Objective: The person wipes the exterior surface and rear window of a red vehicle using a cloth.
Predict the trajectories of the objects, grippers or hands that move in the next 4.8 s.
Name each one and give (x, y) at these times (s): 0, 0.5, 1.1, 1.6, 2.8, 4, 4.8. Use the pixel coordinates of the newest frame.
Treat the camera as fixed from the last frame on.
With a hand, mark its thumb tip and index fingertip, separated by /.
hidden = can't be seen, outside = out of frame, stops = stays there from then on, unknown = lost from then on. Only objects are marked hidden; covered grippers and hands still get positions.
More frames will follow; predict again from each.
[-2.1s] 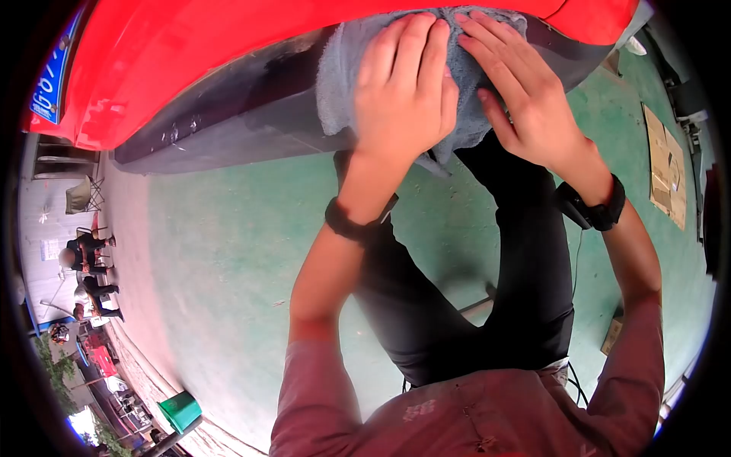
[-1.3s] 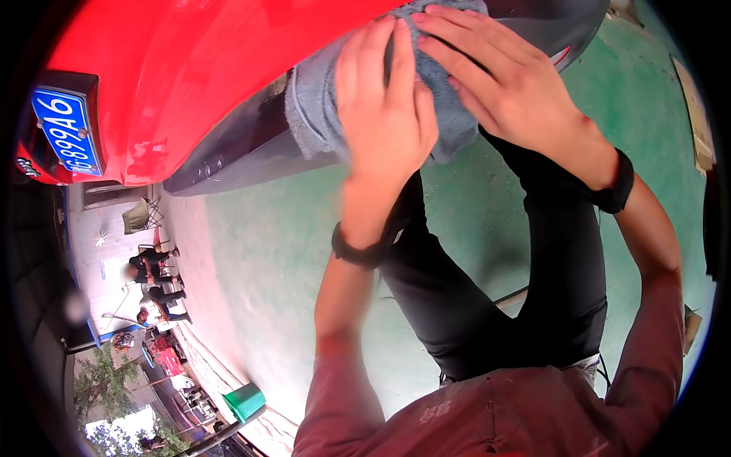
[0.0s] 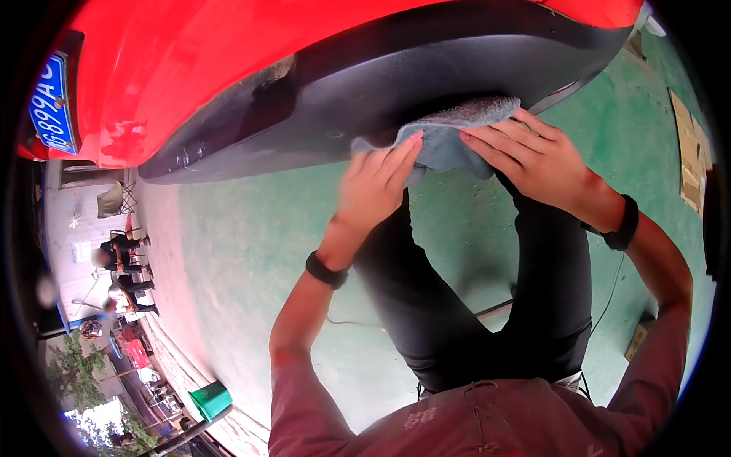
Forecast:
gray-blue microfiber cloth: (440, 139) (436, 104) (451, 132) (453, 115) (442, 133) (404, 158) (416, 201)
left hand: (392, 171)/(414, 143) (424, 88)/(394, 30) (452, 139)/(439, 127) (420, 87)/(393, 31) (442, 188)/(426, 153) (426, 189)/(403, 170) (435, 251)/(413, 234)
right hand: (504, 153)/(472, 132) (461, 104)/(449, 46) (485, 143)/(458, 132) (467, 107)/(455, 55) (463, 134)/(461, 105) (379, 85)/(349, 36) (454, 118)/(436, 90)

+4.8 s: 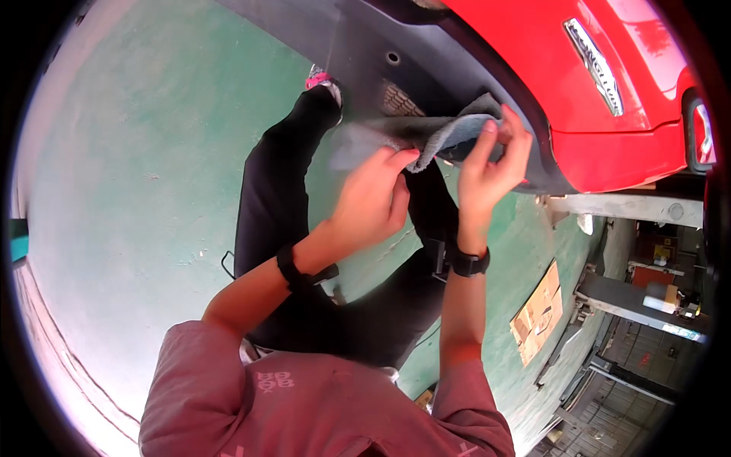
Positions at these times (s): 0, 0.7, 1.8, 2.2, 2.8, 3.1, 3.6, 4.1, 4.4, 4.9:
gray-blue microfiber cloth: (428, 137) (414, 267) (513, 189) (488, 159) (476, 171) (491, 170) (502, 176) (464, 176) (474, 178) (527, 191)
left hand: (395, 180)/(412, 152) (393, 224)/(403, 222) (522, 212)/(549, 185) (484, 184)/(516, 180) (463, 205)/(495, 182) (479, 193)/(508, 177) (501, 204)/(522, 188) (447, 188)/(474, 173) (467, 196)/(497, 188) (520, 205)/(542, 203)
right hand: (491, 123)/(503, 106) (435, 270)/(444, 271) (493, 176)/(522, 187) (454, 133)/(482, 148) (445, 159)/(463, 157) (468, 156)/(482, 153) (482, 144)/(488, 146) (438, 157)/(468, 162) (457, 155)/(476, 165) (531, 194)/(530, 194)

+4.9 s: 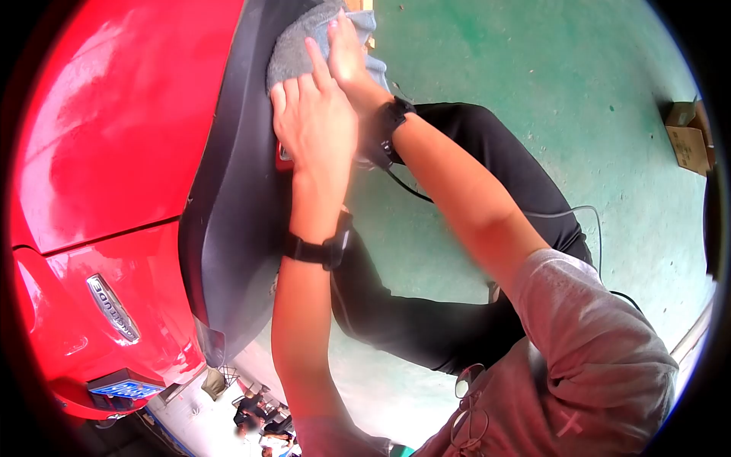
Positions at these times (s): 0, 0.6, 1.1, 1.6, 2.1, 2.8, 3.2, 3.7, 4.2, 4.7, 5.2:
gray-blue microfiber cloth: (318, 51) (293, 74) (302, 24) (302, 143) (301, 192) (298, 136) (305, 153) (245, 331) (243, 301) (254, 281) (257, 312)
left hand: (333, 82)/(309, 43) (303, 124)/(263, 78) (318, 62)/(298, 16) (301, 237)/(268, 201) (300, 263)/(270, 230) (319, 189)/(292, 141) (334, 209)/(301, 171) (258, 342)/(216, 354) (240, 291)/(200, 304) (258, 285)/(221, 291) (256, 305)/(233, 312)
right hand: (329, 25)/(338, 10) (284, 85)/(286, 64) (298, 27)/(304, 16) (278, 151)/(286, 106) (284, 235)/(264, 212) (294, 151)/(288, 121) (307, 162)/(298, 140) (237, 294)/(198, 273) (229, 299)/(199, 292) (250, 272)/(214, 264) (248, 315)/(224, 324)

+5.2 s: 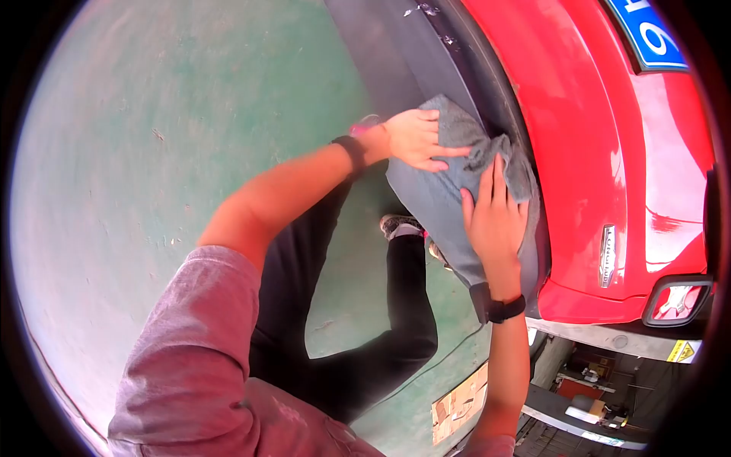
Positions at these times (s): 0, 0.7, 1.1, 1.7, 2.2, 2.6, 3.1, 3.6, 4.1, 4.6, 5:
gray-blue microfiber cloth: (457, 189) (383, 83) (418, 166) (470, 281) (458, 261) (474, 219) (471, 168) (412, 66) (395, 22) (471, 132) (502, 225)
left hand: (445, 165)/(471, 148) (373, 72)/(362, 61) (407, 182)/(404, 166) (409, 300)/(447, 286) (395, 254)/(424, 233) (476, 194)/(505, 161) (462, 133)/(493, 105) (407, 28)/(434, 3) outside (478, 124)/(500, 106) (506, 214)/(536, 177)
right hand: (467, 185)/(490, 153) (348, 78)/(346, 55) (419, 186)/(412, 160) (484, 287)/(492, 264) (477, 275)/(490, 254) (493, 236)/(520, 205) (481, 183)/(507, 133) (424, 61)/(448, 23) (416, 14)/outside (485, 165)/(502, 134) (519, 258)/(539, 236)

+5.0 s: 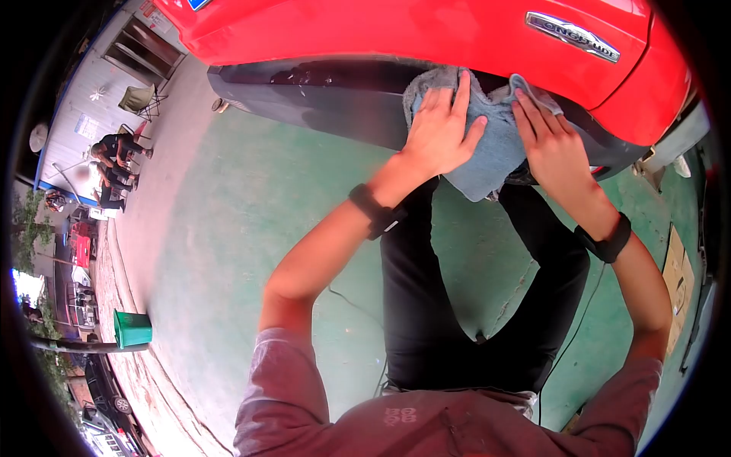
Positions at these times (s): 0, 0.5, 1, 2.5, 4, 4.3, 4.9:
gray-blue microfiber cloth: (485, 131) (480, 125) (415, 109) (402, 106) (572, 140) hidden outside
left hand: (479, 121)/(461, 74) (463, 103)/(448, 73) (379, 69)/(369, 55) (367, 69)/(356, 59) (518, 146)/(518, 81) unknown
right hand: (532, 135)/(522, 103) (509, 140)/(500, 102) (450, 113)/(431, 87) (441, 114)/(425, 81) (620, 153)/(622, 110) unknown

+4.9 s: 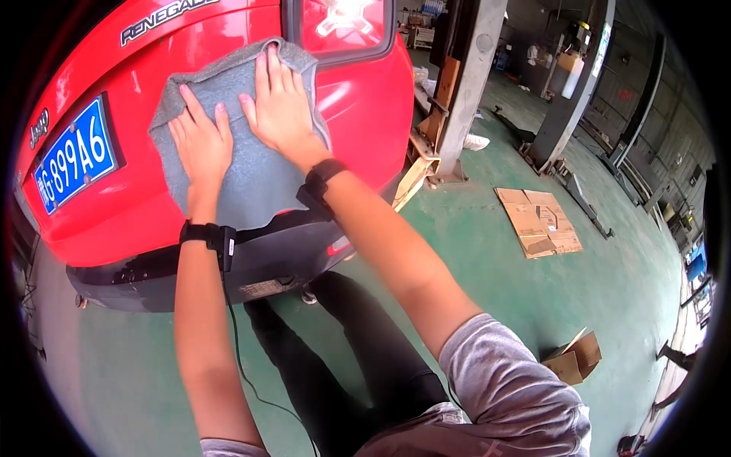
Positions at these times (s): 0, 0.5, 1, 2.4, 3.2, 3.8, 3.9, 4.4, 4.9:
gray-blue microfiber cloth: (242, 139) (255, 188) (269, 224) (289, 287) (294, 290) (289, 272) (293, 270) (300, 268) (288, 287)
left hand: (221, 104)/(182, 86) (228, 161)/(194, 135) (247, 201)/(229, 186) (267, 311)/(272, 304) (262, 301)/(282, 285) (262, 277)/(277, 255) (270, 279)/(288, 257) (280, 284)/(296, 271) (242, 298)/(263, 282)
right hand: (241, 99)/(265, 55) (261, 137)/(272, 96) (270, 192)/(277, 163) (320, 288)/(311, 287) (320, 293)/(299, 288) (320, 275)/(318, 265) (318, 278)/(319, 263) (301, 285)/(306, 256) (324, 298)/(325, 275)

